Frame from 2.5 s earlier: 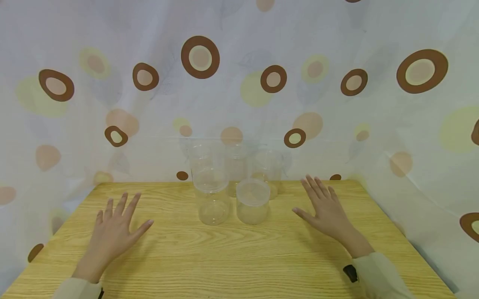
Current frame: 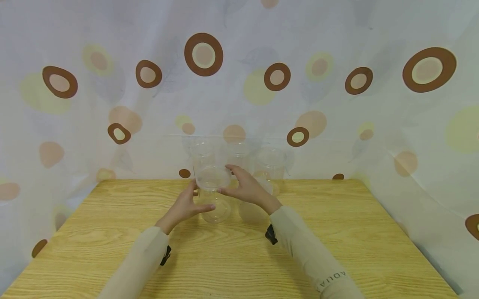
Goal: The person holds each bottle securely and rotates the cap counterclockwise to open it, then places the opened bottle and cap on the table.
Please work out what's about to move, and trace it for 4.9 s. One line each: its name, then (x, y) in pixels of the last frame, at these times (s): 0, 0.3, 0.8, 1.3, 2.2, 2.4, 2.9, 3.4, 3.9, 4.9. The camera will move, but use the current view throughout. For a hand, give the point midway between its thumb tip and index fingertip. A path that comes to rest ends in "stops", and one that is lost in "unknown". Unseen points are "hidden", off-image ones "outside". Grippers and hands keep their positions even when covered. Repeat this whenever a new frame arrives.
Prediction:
wide clear plastic jar: (214, 198) (215, 197) (215, 197) (217, 199) (223, 206) stops
clear round screw lid: (213, 176) (213, 176) (213, 173) (216, 174) (222, 181) (223, 181) stops
left hand: (216, 189) (216, 189) (217, 188) (218, 189) (225, 193) (226, 193) stops
right hand: (228, 176) (228, 176) (230, 174) (230, 174) (232, 177) (233, 178) (233, 177) (235, 175) (234, 175) (241, 174)

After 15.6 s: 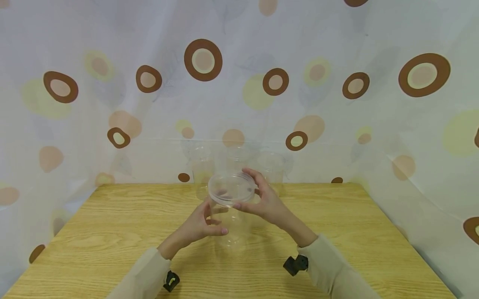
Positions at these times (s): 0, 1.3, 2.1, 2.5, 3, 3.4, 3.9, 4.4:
wide clear plastic jar: (231, 219) (222, 217) (176, 205) (158, 204) (149, 205) stops
clear round screw lid: (231, 188) (254, 176) (307, 180) (321, 192) (326, 203) (329, 209) (327, 214) (327, 217)
left hand: (234, 206) (224, 207) (180, 197) (163, 194) (153, 196) (153, 197) (153, 198) (153, 202)
right hand: (244, 185) (265, 173) (316, 176) (327, 184) (328, 196) (324, 201) (317, 207) (316, 213)

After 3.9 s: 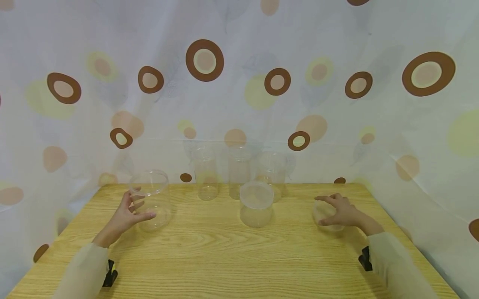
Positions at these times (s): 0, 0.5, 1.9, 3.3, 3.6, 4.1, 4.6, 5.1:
left hand: (156, 199) (155, 202) (160, 173) (238, 206) (246, 205) (253, 202) (255, 202) (255, 196)
right hand: (319, 208) (318, 214) (310, 186) (276, 193) (272, 192) (267, 192) (268, 192) (269, 188)

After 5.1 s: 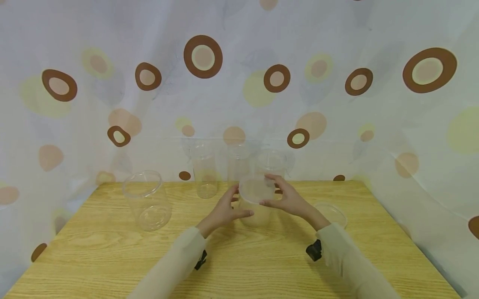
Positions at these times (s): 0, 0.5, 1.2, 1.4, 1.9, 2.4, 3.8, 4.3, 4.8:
short frosted plastic jar: (255, 208) (255, 207) (252, 213) (252, 213) (251, 213) (250, 212) (248, 217) (247, 215) (248, 219)
frosted round screw lid: (257, 189) (256, 186) (254, 189) (253, 190) (251, 190) (251, 189) (249, 194) (248, 192) (250, 196)
right hand: (268, 186) (268, 183) (264, 186) (263, 186) (260, 186) (260, 185) (259, 188) stops

